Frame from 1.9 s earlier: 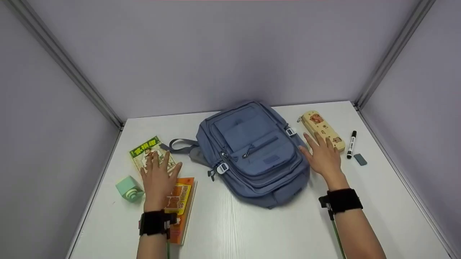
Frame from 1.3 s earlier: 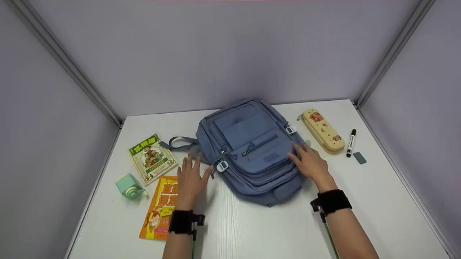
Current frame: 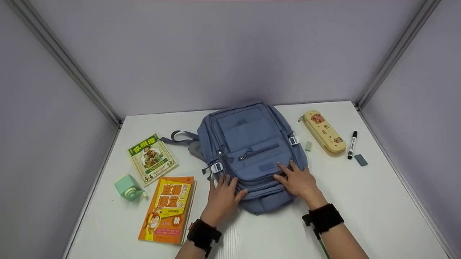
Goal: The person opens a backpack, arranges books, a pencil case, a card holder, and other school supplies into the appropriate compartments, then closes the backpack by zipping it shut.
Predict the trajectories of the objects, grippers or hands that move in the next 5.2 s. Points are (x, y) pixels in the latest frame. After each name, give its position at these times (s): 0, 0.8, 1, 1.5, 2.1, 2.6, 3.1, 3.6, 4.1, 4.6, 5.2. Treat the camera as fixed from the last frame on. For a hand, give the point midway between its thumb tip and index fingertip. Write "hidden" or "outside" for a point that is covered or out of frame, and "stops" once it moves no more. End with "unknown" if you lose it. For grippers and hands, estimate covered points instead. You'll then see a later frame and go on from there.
blue backpack: (252, 155) (249, 154) (248, 153) (248, 148) stops
left hand: (241, 184) (225, 179) (223, 178) (222, 171) (202, 159) (201, 153) (201, 155) (202, 164) (203, 174) (204, 181) (208, 186)
right hand: (276, 170) (261, 175) (259, 174) (259, 168) (260, 163) (255, 164) unknown

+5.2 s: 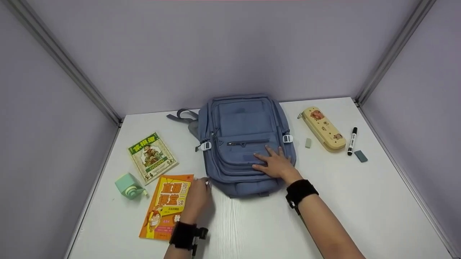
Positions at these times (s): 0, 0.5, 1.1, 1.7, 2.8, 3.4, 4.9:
left hand: (208, 184) (219, 191) (221, 189) (225, 192) (224, 176) (221, 174) (246, 176)

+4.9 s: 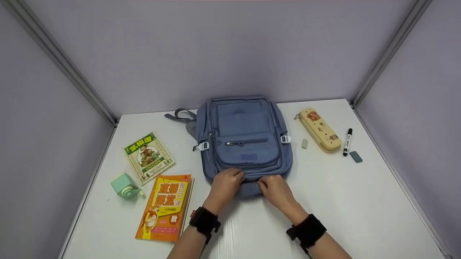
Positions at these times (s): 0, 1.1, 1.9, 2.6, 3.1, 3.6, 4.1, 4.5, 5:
left hand: (243, 176) (239, 176) (237, 182) (235, 179) (236, 181) (235, 180) (235, 171) (235, 158) (231, 143)
right hand: (258, 185) (271, 182) (293, 177) (296, 159) (294, 150) (291, 145) (262, 159) (263, 161) (266, 149)

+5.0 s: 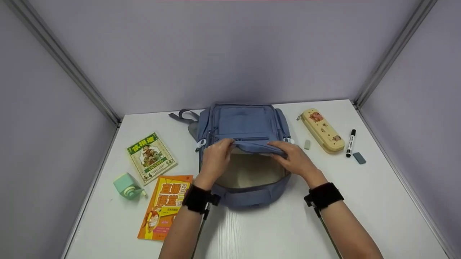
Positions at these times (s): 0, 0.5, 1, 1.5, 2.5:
left hand: (233, 144) (226, 140) (209, 138) (219, 173) (220, 185)
right hand: (269, 150) (271, 139) (273, 124) (275, 121) (274, 103)

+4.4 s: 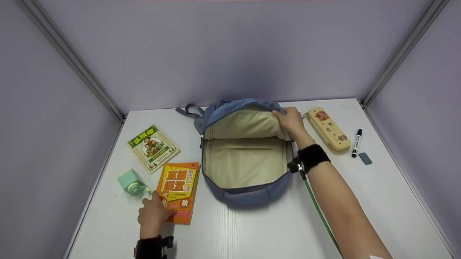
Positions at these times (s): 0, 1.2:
orange book: (176, 193) (171, 172)
left hand: (165, 204) (156, 181)

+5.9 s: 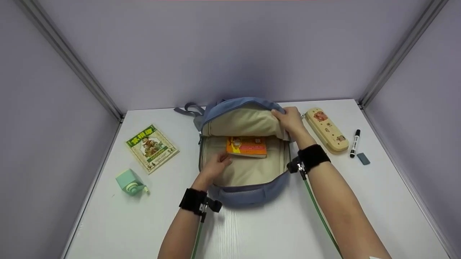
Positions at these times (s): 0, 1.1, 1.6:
left hand: (228, 156) (184, 160) (174, 159)

